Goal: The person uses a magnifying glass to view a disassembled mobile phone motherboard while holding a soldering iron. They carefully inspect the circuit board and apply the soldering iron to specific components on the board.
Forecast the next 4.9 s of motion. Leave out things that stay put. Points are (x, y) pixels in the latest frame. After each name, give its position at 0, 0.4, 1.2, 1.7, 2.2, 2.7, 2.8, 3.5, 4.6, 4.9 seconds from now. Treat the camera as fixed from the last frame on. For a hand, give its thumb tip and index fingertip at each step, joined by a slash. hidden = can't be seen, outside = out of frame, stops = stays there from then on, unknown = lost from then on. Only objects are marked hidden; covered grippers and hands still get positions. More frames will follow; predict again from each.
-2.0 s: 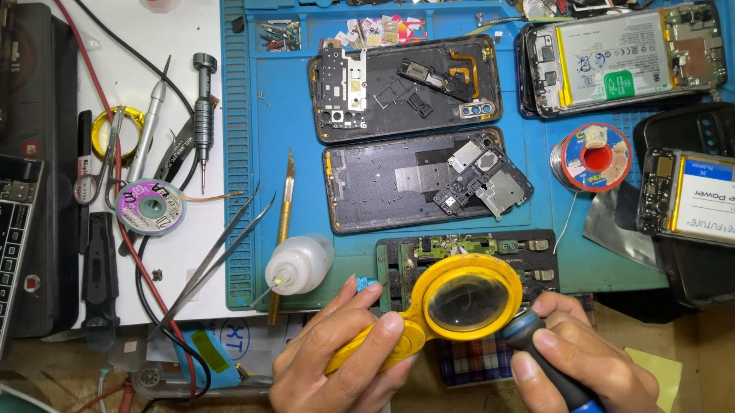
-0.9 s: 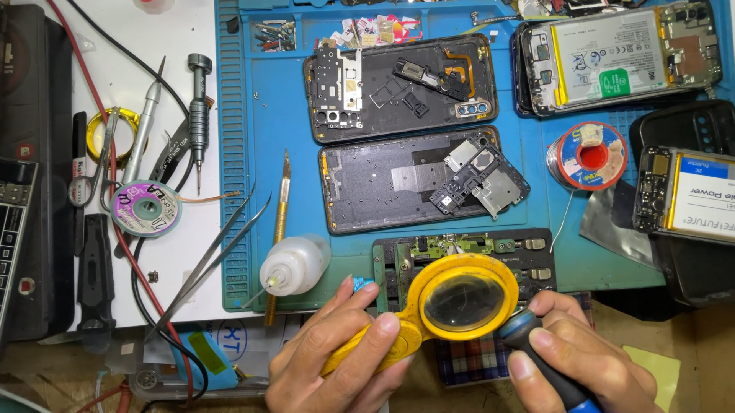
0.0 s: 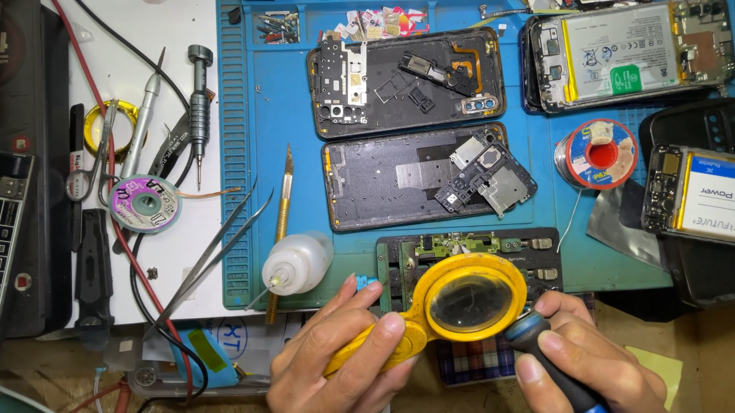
right hand: (524, 354)/(548, 337) (523, 355)/(547, 339) (519, 352)/(543, 340) (515, 350)/(540, 337) (512, 348)/(534, 338) (510, 351)/(528, 340) (511, 350)/(529, 340) (515, 350)/(541, 339) stops

